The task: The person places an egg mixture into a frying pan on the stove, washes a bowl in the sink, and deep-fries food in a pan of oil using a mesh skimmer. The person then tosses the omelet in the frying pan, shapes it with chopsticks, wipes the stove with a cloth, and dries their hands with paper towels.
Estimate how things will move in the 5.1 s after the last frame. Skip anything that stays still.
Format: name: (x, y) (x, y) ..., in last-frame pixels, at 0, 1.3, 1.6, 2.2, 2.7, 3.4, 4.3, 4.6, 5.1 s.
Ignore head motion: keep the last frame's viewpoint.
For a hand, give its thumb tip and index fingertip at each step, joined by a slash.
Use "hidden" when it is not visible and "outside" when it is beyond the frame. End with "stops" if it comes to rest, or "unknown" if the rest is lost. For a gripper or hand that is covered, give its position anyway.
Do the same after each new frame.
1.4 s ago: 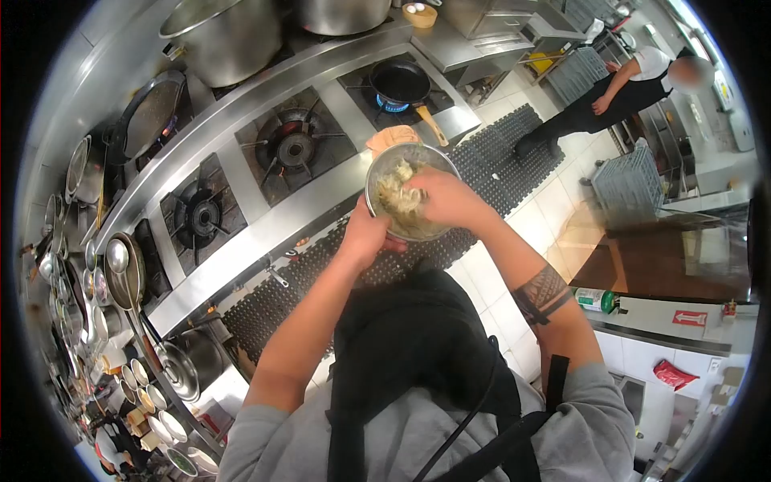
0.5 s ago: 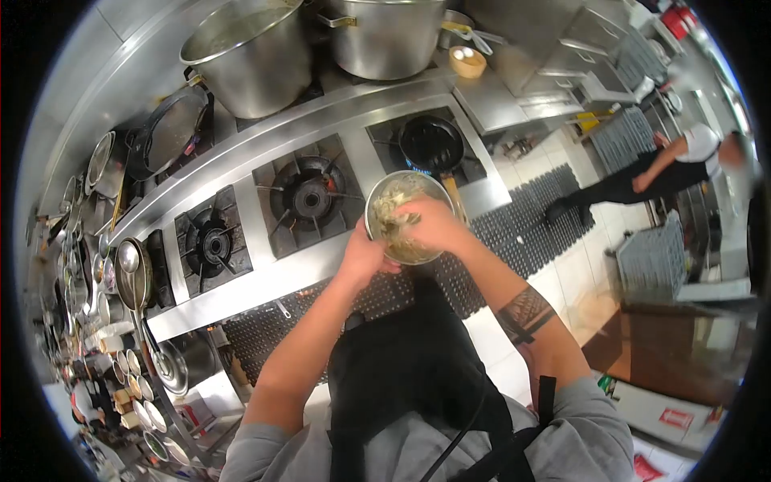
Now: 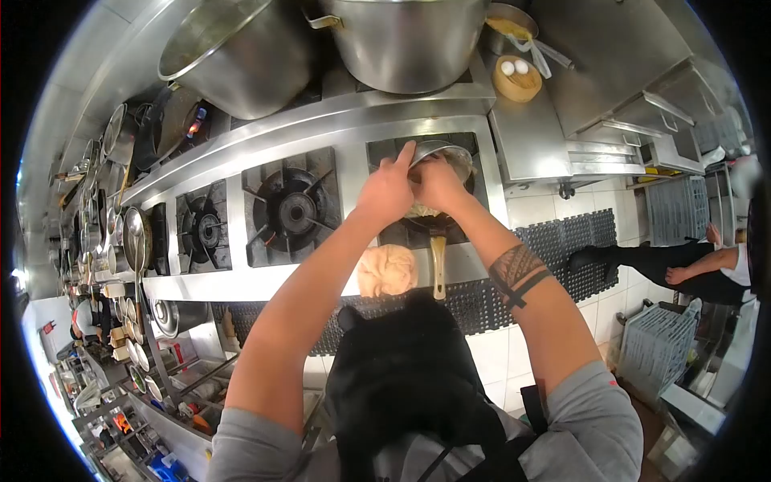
steel mixing bowl: (438, 166) (432, 130) (428, 129) (442, 143) (440, 162) (650, 240) (705, 136) (696, 132) (685, 123)
chunky egg mixture: (423, 205) (431, 182) (436, 179) (436, 194) (443, 213) (659, 262) hidden hidden hidden
left hand: (404, 185)/(408, 144) (395, 151)/(406, 103) (390, 154)/(399, 102) (403, 166)/(419, 120) (399, 190)/(413, 135) (640, 261)/(636, 254) (704, 141)/(700, 135) (694, 122)/(682, 112) (672, 71)/(661, 62)
right hand: (408, 185)/(405, 176) (434, 184)/(430, 177) (428, 195)/(420, 188) (443, 189)/(435, 182) (452, 196)/(446, 188) (681, 242)/(677, 239) (710, 153)/(708, 155) (701, 145)/(700, 148) (691, 131)/(690, 134)

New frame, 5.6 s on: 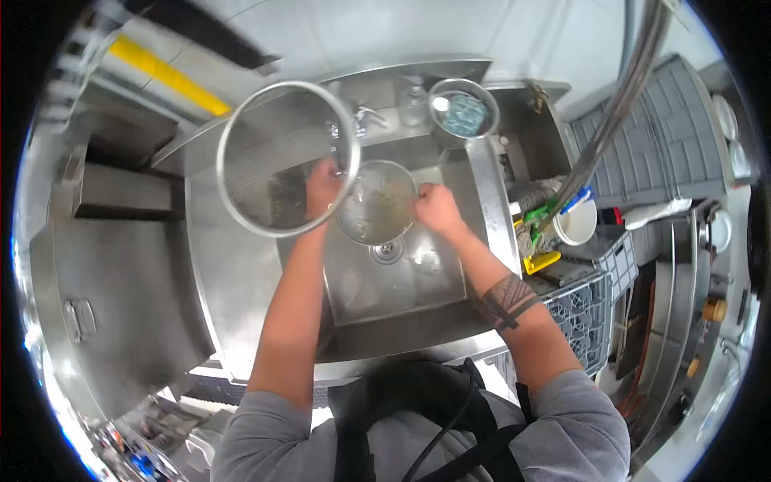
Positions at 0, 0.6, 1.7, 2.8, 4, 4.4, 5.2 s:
steel mixing bowl: (377, 202) (346, 213) (341, 197) (365, 214) (355, 273) (392, 257) (212, 439)
left hand: (344, 171)/(342, 161) (327, 224)/(342, 223) (375, 185)/(368, 173) (339, 208)/(346, 201) (325, 283)/(321, 251) (224, 395)/(210, 381) (223, 467)/(226, 458)
right hand: (417, 198)/(424, 201) (325, 178)/(329, 174) (383, 162)/(365, 161) (345, 203)/(342, 204) (388, 279)/(373, 239) (408, 248)/(411, 237) (216, 437)/(220, 435)

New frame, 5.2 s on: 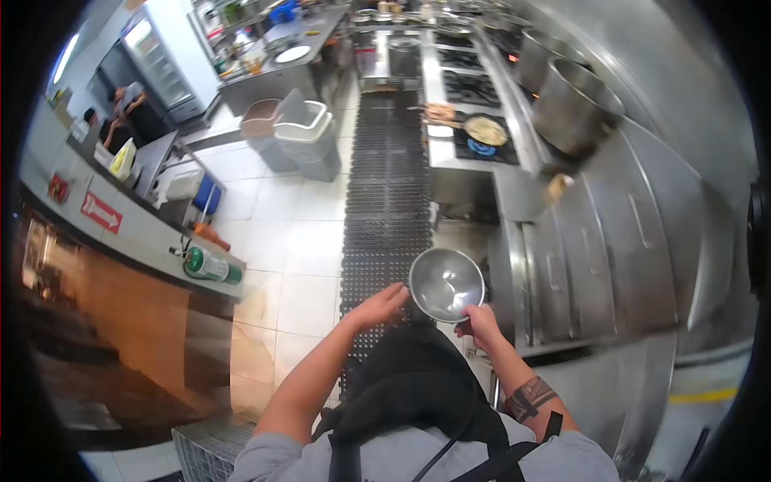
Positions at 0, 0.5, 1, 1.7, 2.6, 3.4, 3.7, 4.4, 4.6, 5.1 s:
steel mixing bowl: (447, 284) (359, 178) (350, 116) (344, 58) hidden hidden hidden hidden hidden hidden
yellow food roll: hidden (311, 32) (311, 32) (311, 32) (311, 26) (400, 23) (445, 29) (513, 43) stops
left hand: (406, 294)/(402, 287) (324, 190)/(333, 195) (281, 253)/(283, 255) (333, 63)/(335, 65) (318, 27)/(310, 33) (399, 12)/(406, 14) (431, 4)/(438, 7) (371, 46)/(371, 47) (366, 43)/(366, 44) (382, 32)/(382, 34)
right hand: (464, 310)/(459, 311) (381, 187)/(376, 194) (360, 121)/(357, 128) (360, 44)/(360, 50) (379, 31)/(381, 34) (411, 9)/(411, 12) (443, 0)/(445, 2) (482, 7)/(484, 9) stops

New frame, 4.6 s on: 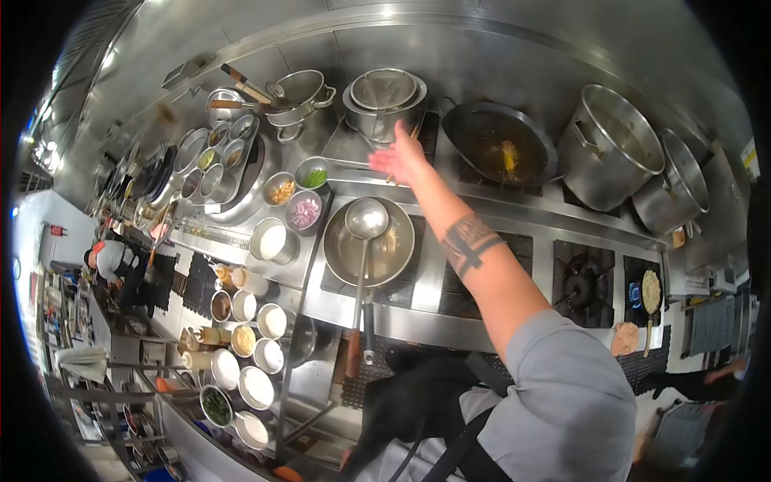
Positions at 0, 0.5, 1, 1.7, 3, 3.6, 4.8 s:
mesh skimmer: (384, 89) (442, 72) (552, 119) (547, 118) (541, 127) (424, 82) (396, 94)
left hand: (362, 443)/(360, 442) (312, 403)/(315, 403) (359, 413)/(359, 411) (406, 452)/(404, 453) (388, 428)/(383, 433) (391, 434)/(390, 428) (378, 383)/(380, 377)
right hand: (393, 124)/(384, 144) (444, 140)/(443, 142) (569, 198)/(568, 195) (580, 206)/(578, 206) (573, 216)/(572, 214) (452, 134)/(449, 135) (541, 406)/(539, 405)

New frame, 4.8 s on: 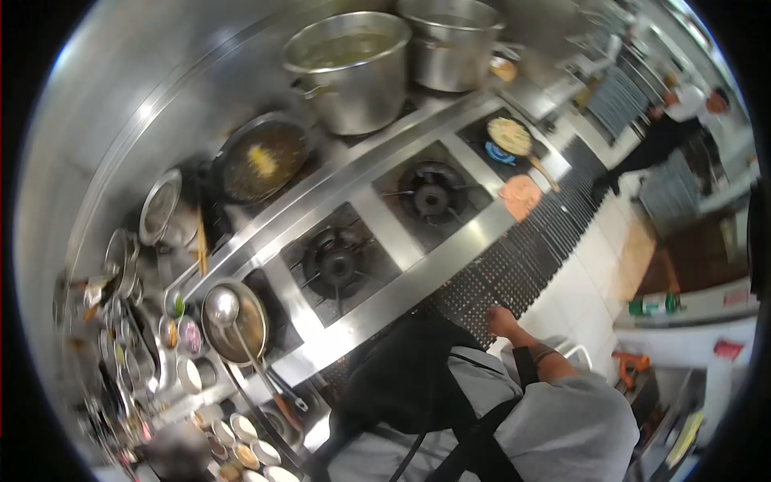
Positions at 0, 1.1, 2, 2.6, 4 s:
mesh skimmer: (160, 206) (165, 173) (248, 124) (243, 124) (181, 129)
left hand: (340, 412)/(339, 406) (407, 449)/(403, 445) (422, 433)/(416, 431) (397, 428)/(401, 426) (409, 435)/(407, 433)
right hand: (491, 317)/(491, 317) (207, 243)/(204, 231) (325, 175)/(322, 172) (318, 169)/(314, 166) (228, 188)/(221, 170)

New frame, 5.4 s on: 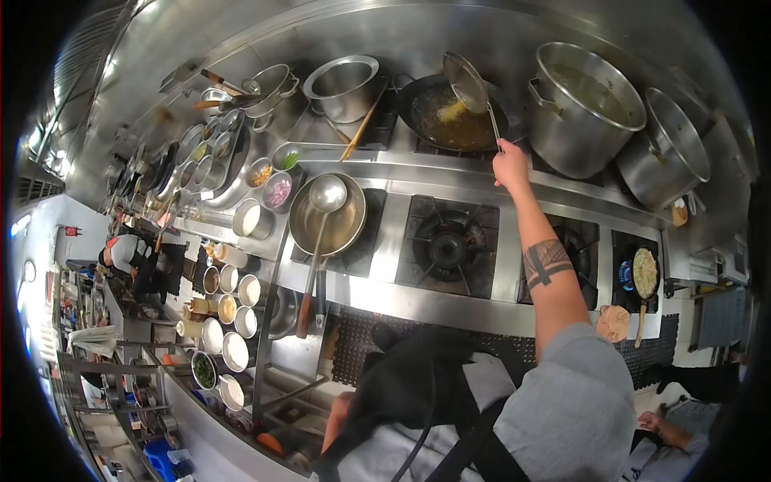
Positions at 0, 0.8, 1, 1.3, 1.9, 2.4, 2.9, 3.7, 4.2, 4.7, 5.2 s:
mesh skimmer: (466, 83) (469, 77) (469, 86) (474, 84) (458, 93) (460, 88) (468, 78) (457, 83) (478, 17) outside (448, 68)
left hand: (356, 397)/(355, 397) (356, 400)/(356, 400) (361, 405)/(361, 402) (361, 411)/(359, 408) (360, 408)/(358, 406) (357, 408)/(353, 406) (360, 410)/(355, 407) (367, 413)/(364, 412) (359, 400)/(360, 400) (358, 413)/(360, 412) (360, 411)/(361, 410)
right hand: (502, 157)/(498, 141) (502, 166)/(501, 149) (501, 168)/(499, 153) (503, 170)/(501, 155) (490, 169)/(489, 157) (488, 171)/(488, 160) (497, 175)/(497, 161) (492, 176)/(494, 161) (501, 116)/(496, 113) (477, 36)/(471, 40) (503, 142)/(502, 147)

